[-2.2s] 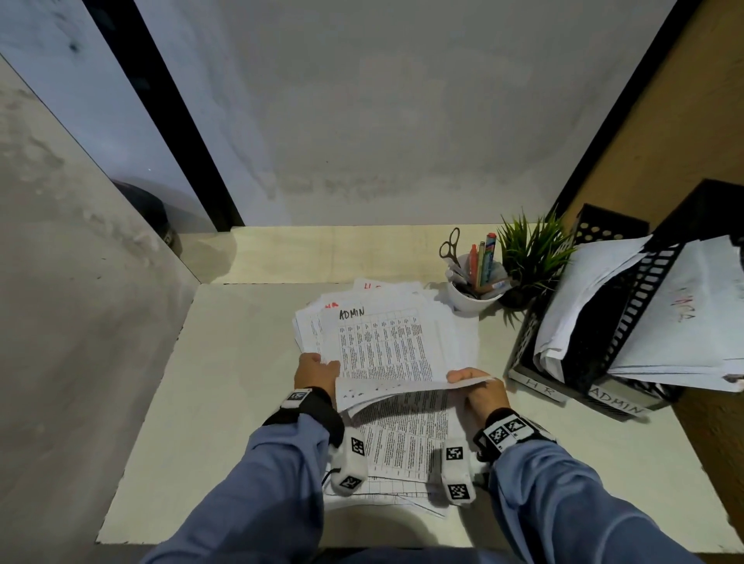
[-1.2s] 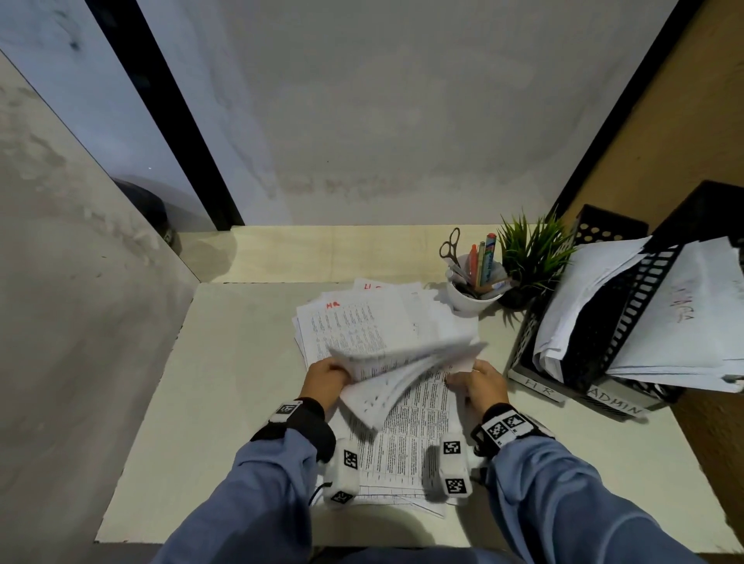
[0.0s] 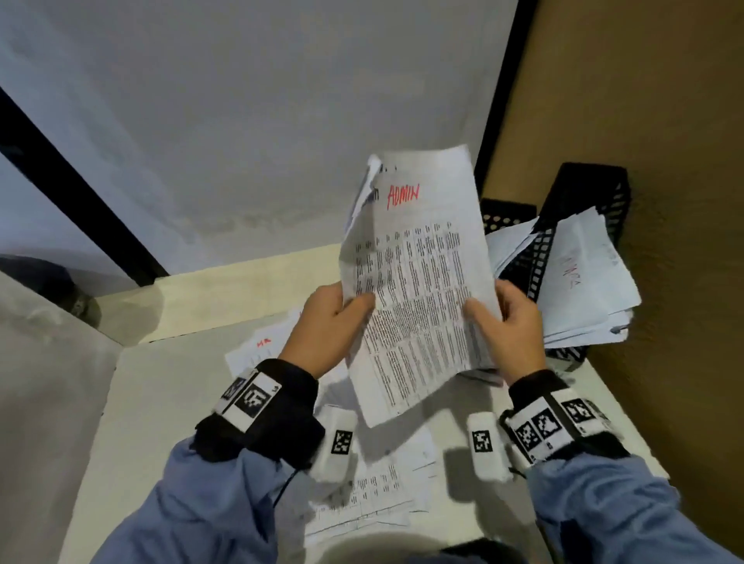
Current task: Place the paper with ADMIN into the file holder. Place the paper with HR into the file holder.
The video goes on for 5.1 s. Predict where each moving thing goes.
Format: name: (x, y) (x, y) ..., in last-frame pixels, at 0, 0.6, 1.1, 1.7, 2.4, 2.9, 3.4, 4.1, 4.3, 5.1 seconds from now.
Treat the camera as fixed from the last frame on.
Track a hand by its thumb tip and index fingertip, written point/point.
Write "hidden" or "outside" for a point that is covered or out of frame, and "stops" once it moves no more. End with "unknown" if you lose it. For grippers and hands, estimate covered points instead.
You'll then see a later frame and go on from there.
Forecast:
first sheaf of papers marked ADMIN in red and black: (418, 285) (645, 205) (634, 236) (605, 238) (576, 255) (574, 277) (578, 281) stops
sheaf of papers marked HR in red: (291, 366) (291, 366) (291, 366) (291, 366) (291, 366) (291, 366) (291, 366) (327, 412) (330, 414) (323, 405)
left hand: (370, 297)/(358, 320) (552, 282)/(574, 220) (565, 313)/(576, 253) (570, 309)/(563, 261) (574, 282)/(571, 273) (527, 322)/(541, 290) (282, 411)/(247, 416) (263, 417)/(279, 412) (270, 422)/(285, 412) (250, 416)/(256, 400)
right hand: (467, 300)/(468, 285) (564, 303)/(595, 313) (616, 284)/(622, 275) (625, 259)/(642, 235) (603, 286)/(604, 251) (627, 281)/(639, 237) (399, 399)/(387, 384) (370, 401)/(376, 368) (384, 395)/(382, 385) (385, 405)/(383, 391)

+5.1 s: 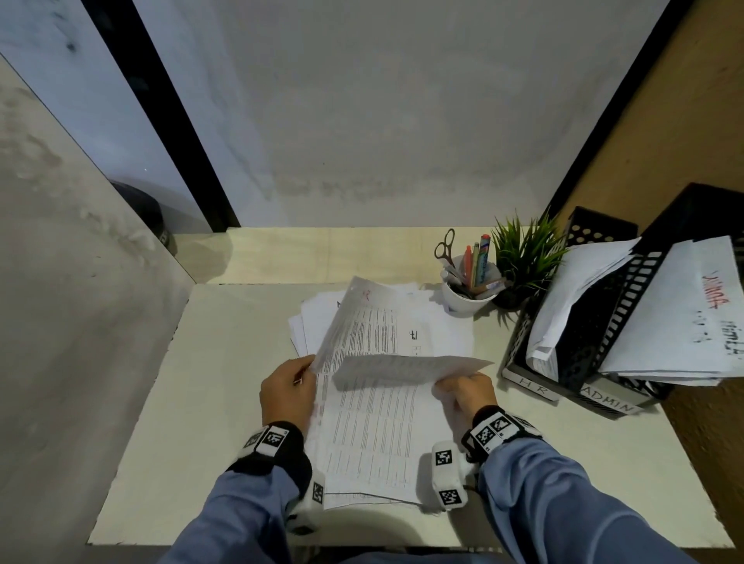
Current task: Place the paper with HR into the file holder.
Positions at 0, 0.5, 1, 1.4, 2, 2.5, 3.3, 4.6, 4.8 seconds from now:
sheaf of papers marked HR in red: (384, 378) (394, 399) (397, 375) (410, 418) (397, 393) (404, 334) (402, 330) (482, 235) (571, 248)
left hand: (309, 372)/(316, 358) (323, 401)/(340, 396) (325, 383)/(353, 369) (344, 373)/(328, 372) (322, 349)/(333, 348) (367, 321)/(365, 319) (367, 325)/(358, 304) (438, 265)/(426, 282) (512, 244)/(504, 254)
right hand: (437, 394)/(438, 379) (446, 387)/(452, 371) (444, 375)/(443, 356) (456, 393)/(460, 400) (449, 387)/(450, 372) (439, 333)/(441, 312) (425, 335)/(437, 316) (555, 286)/(587, 303) (573, 318)/(568, 316)

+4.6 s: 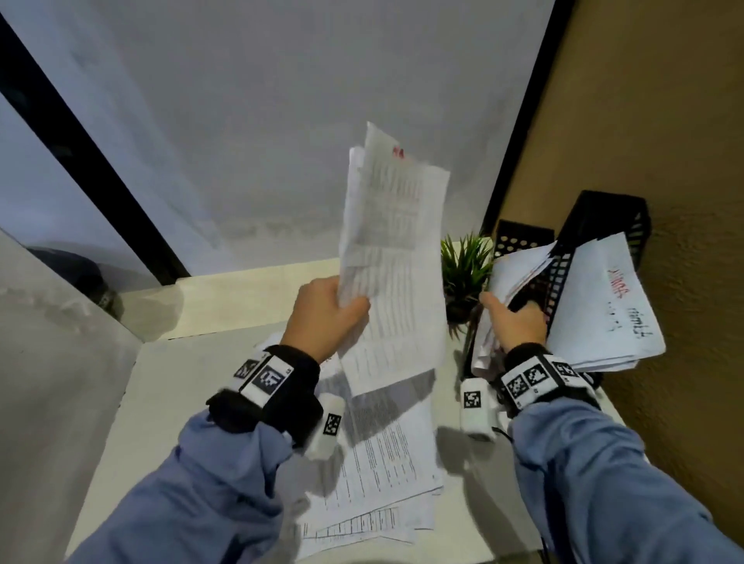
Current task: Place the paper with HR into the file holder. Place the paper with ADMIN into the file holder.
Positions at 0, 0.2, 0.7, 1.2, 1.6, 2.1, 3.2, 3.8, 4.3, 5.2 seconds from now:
sheaf of papers marked HR in red: (393, 265) (463, 271) (538, 280) (513, 303) (503, 298) stops
sheaf of papers marked ADMIN in black: (372, 442) (372, 442) (372, 442) (372, 442) (372, 442) (372, 442) (337, 411) (339, 429) (310, 337) (552, 257)
left hand: (364, 296)/(356, 314) (428, 268)/(419, 279) (522, 269)/(509, 271) (510, 299)/(501, 295) (370, 339)/(372, 340) (285, 419)/(268, 412) (261, 415)/(270, 406) (279, 444)/(299, 425) (289, 356)/(284, 346) (483, 276)/(487, 301)
right hand: (483, 298)/(516, 309) (505, 325)/(500, 324) (549, 285)/(552, 286) (522, 303)/(519, 279) (463, 306)/(461, 305) (390, 420)/(399, 408) (417, 392)/(411, 381) (398, 388)/(394, 381) (364, 330)/(368, 310) (601, 308)/(678, 300)

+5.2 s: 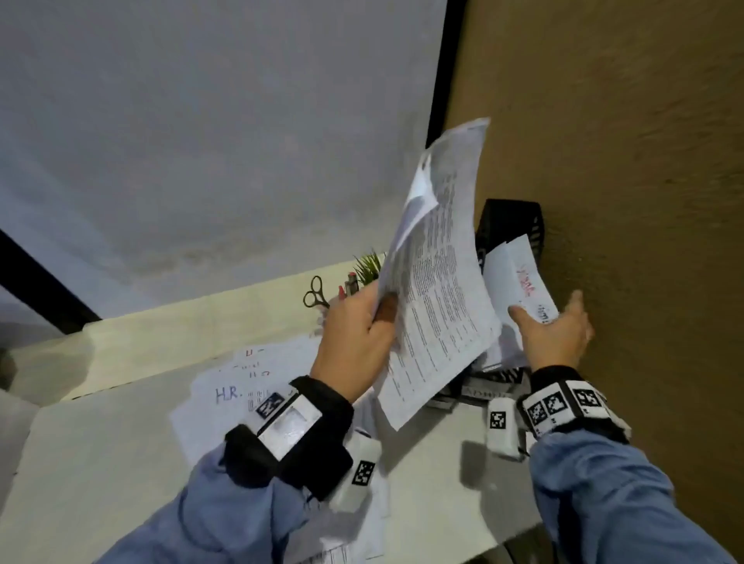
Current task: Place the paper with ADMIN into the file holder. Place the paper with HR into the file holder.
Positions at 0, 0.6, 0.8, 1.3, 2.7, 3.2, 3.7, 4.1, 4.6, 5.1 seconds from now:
sheaf of papers marked ADMIN in black: (439, 279) (561, 247) (553, 256) (504, 284) (529, 289) stops
sheaf of papers marked H.R. in blue: (250, 401) (250, 401) (250, 401) (250, 401) (250, 401) (240, 453) (255, 484) (257, 472) (269, 483) (279, 469)
left hand: (391, 297)/(392, 325) (496, 311)/(503, 260) (498, 326)/(512, 276) (482, 350)/(489, 318) (257, 475)/(215, 460) (225, 472)/(232, 470) (234, 442)/(222, 430) (230, 483)/(237, 475) (230, 461)/(223, 457) (226, 472)/(237, 461)
right hand: (512, 308)/(574, 293) (520, 298)/(519, 295) (541, 301)/(542, 297) (520, 321)/(520, 300) (342, 438)/(352, 417) (342, 446)/(332, 428) (348, 438)/(340, 434) (357, 432)/(355, 425) (338, 436)/(341, 439) (357, 429)/(351, 422)

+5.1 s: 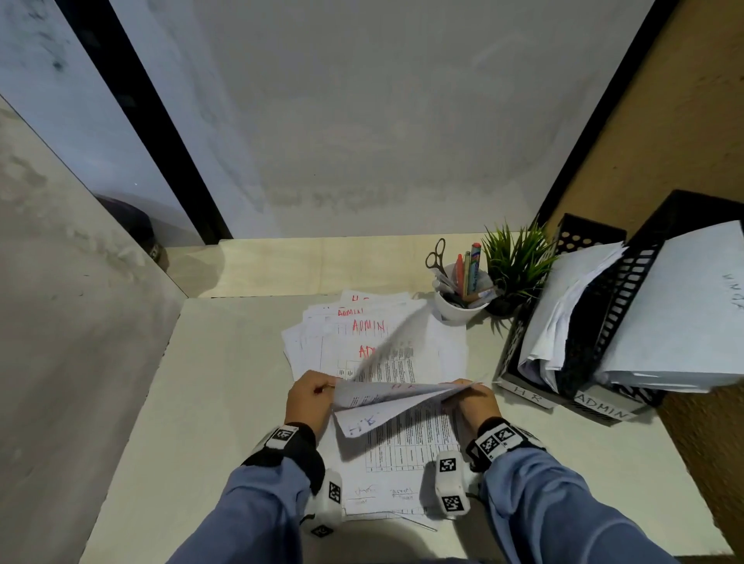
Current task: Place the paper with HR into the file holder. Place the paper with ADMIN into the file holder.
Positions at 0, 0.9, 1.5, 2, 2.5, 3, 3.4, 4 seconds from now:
sheaf of papers marked H.R. in blue: (395, 407) (407, 332) (435, 286) (540, 261) (616, 260) (567, 299) (558, 305) (558, 305)
sheaf of papers marked ADMIN in large red letters: (370, 347) (370, 347) (370, 347) (370, 347) (370, 347) (370, 347) (370, 347) (397, 418)
left hand: (328, 396)/(341, 389) (364, 340)/(358, 330) (367, 319)/(367, 318) (514, 232)/(503, 246) (597, 257)/(587, 257) (570, 267)/(541, 269) (362, 352)/(345, 343) (348, 405)/(364, 404)
right hand: (450, 398)/(448, 389) (447, 337)/(443, 322) (468, 311)/(465, 313) (574, 319)/(573, 320) (619, 273)/(627, 276) (579, 298)/(583, 282) (455, 344)/(447, 340) (448, 404)/(452, 390)

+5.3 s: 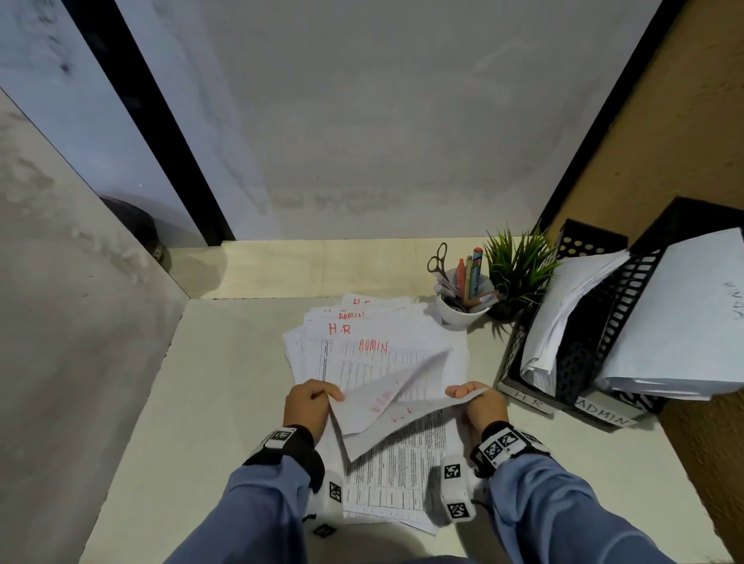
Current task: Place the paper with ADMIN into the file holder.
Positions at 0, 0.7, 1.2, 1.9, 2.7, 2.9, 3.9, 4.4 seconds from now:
sheaf of papers marked ADMIN in large red letters: (399, 419) (397, 414) (400, 403) (394, 321) (418, 333) (514, 283) outside outside
left hand: (323, 408)/(344, 399) (324, 377)/(317, 376) (338, 390)/(348, 382) (354, 308)/(352, 300) (383, 338)/(379, 353) (448, 294)/(426, 321) (679, 322)/(710, 269) (655, 354)/(658, 332)
right hand: (458, 400)/(455, 395) (449, 410)/(443, 398) (456, 400)/(451, 395) (440, 304)/(444, 290) (458, 344)/(451, 331) (558, 285)/(561, 266) unknown

